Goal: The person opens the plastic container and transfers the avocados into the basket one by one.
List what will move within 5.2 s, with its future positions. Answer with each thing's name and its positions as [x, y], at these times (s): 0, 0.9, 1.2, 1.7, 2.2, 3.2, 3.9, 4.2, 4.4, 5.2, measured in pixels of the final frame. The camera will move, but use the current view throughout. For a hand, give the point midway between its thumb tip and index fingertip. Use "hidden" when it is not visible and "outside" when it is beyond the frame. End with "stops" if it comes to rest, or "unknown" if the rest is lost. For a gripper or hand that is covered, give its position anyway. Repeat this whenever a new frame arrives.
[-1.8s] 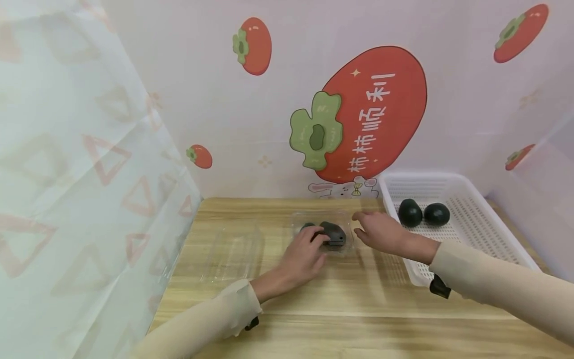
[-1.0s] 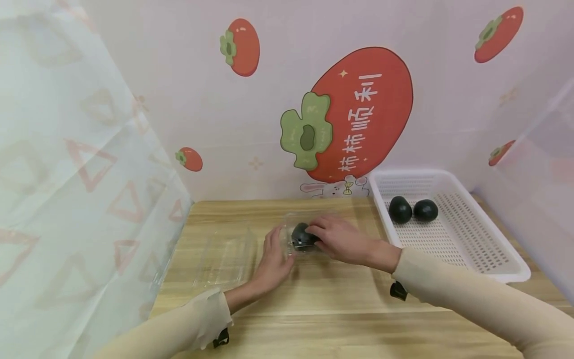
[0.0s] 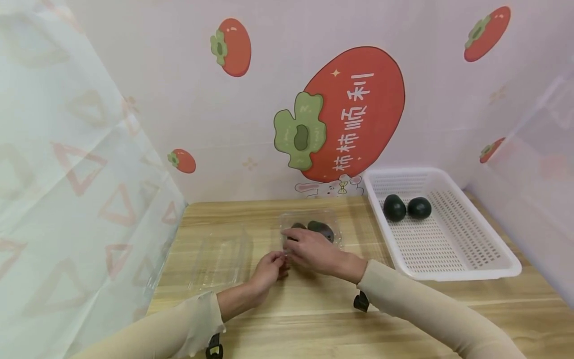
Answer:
left hand: [286, 258] [288, 258] [287, 258] [285, 256] [284, 255] [285, 257] [281, 252] [282, 246] [284, 245] [293, 237]
right hand: [287, 255] [286, 254] [286, 253] [287, 250] [284, 252] [303, 242] [303, 243] [303, 238] [304, 235] [307, 218]

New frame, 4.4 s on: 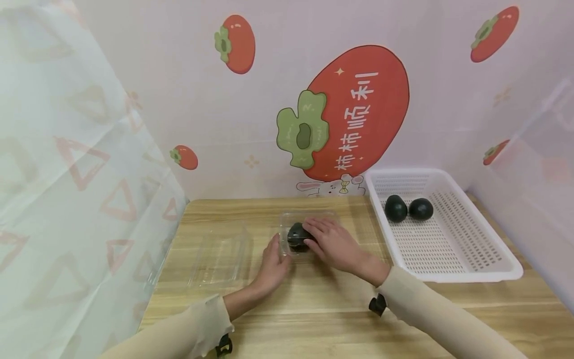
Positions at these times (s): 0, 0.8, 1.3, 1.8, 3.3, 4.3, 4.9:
left hand: [284, 243] [294, 235] stops
right hand: [304, 234] [308, 217] [307, 209] [305, 194] [316, 176] [324, 171] [328, 183]

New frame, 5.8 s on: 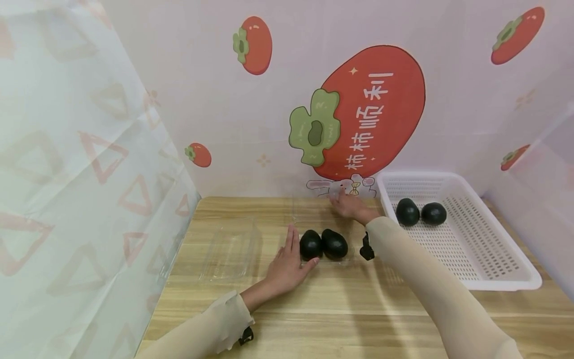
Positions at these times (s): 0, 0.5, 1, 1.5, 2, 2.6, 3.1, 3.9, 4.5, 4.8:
right hand: [337, 192] [336, 201] [332, 200] [328, 201] [324, 218] [328, 236] [329, 242] [329, 244] stops

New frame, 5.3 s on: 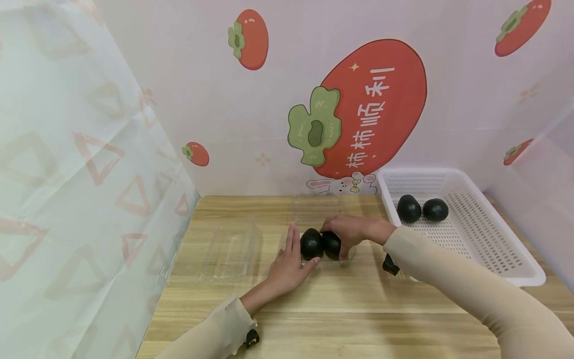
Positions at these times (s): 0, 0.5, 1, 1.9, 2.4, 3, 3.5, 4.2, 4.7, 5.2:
dark green avocado: [332, 244] [330, 245] [330, 246] [331, 240] [331, 237] [334, 234] [340, 232] [353, 230] [362, 225] [372, 219]
right hand: [330, 249] [329, 251] [328, 251] [326, 245] [324, 241] [327, 238] [333, 235] [345, 233] [353, 229] [364, 223]

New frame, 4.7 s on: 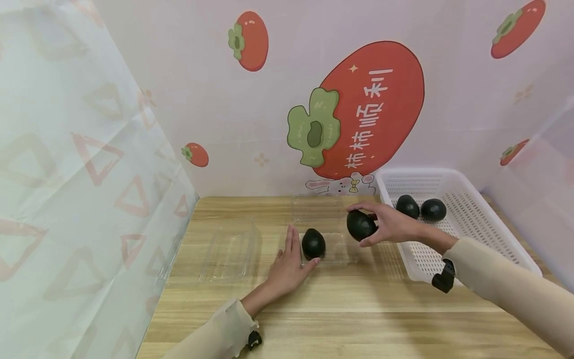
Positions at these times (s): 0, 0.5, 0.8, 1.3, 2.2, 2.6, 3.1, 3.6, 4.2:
dark green avocado: [361, 225] [371, 219] [377, 217] [388, 215] [404, 211] [411, 209] [418, 211] [425, 213] [432, 217]
right hand: [352, 229] [363, 223] [369, 220] [380, 218] [398, 215] [405, 214] [413, 215] [419, 218] [426, 223]

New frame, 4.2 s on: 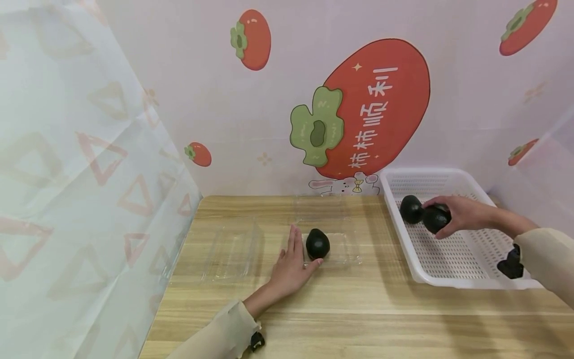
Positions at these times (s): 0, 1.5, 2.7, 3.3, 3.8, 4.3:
dark green avocado: [437, 218] [446, 232] [449, 238] stops
right hand: [432, 224] [444, 236] [447, 242] stops

